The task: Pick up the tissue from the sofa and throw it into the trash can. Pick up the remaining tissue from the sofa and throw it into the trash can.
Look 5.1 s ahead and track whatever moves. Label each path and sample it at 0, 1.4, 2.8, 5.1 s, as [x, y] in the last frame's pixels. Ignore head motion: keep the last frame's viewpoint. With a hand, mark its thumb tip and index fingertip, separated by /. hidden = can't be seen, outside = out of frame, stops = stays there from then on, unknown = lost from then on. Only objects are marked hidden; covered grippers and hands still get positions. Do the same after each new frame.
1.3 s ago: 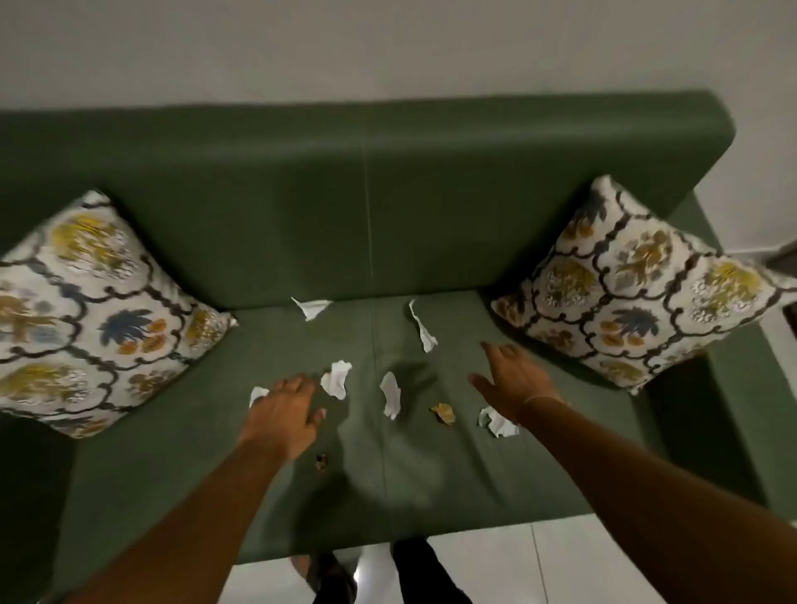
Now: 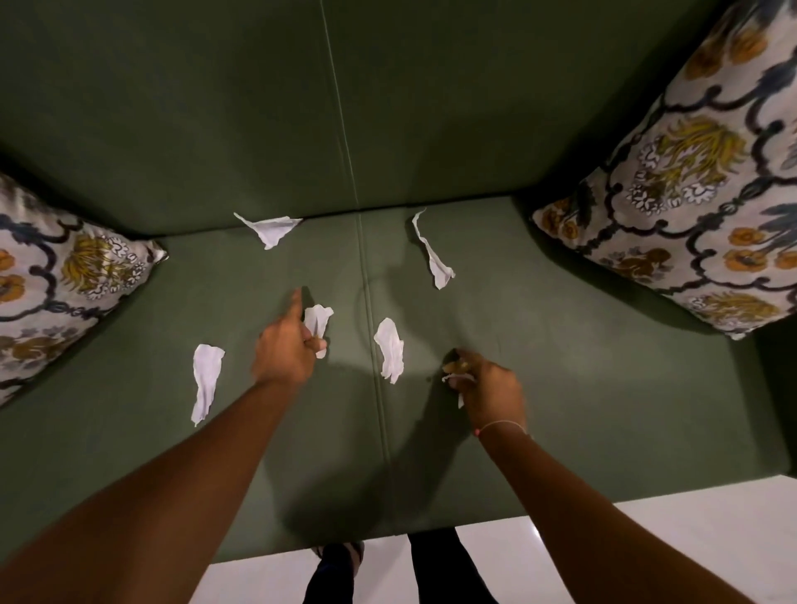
white tissue piece: [318, 324] outside hidden hidden
twisted white tissue strip: [435, 259] [435, 259] [435, 259] [40, 583]
crumpled white tissue: [460, 384] outside hidden hidden
left hand: [316, 343]/[299, 292] outside [199, 398]/[170, 382] outside
right hand: [462, 381]/[454, 350] outside [367, 368]/[403, 330] outside

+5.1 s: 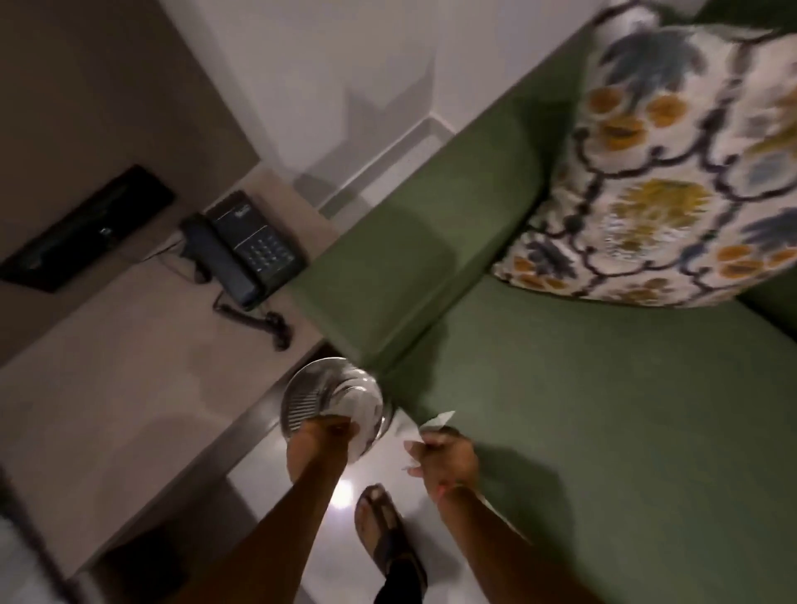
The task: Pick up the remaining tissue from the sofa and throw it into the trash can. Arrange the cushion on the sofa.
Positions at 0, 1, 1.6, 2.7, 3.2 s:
floral patterned cushion: [666, 174] [666, 174] [681, 170] outside outside
left hand: [358, 421]/[352, 427] [375, 429]/[382, 426] [602, 236]/[571, 194] [778, 362]/[764, 351] outside
right hand: [408, 456]/[413, 444] [451, 425]/[442, 417] [775, 231]/outside outside outside

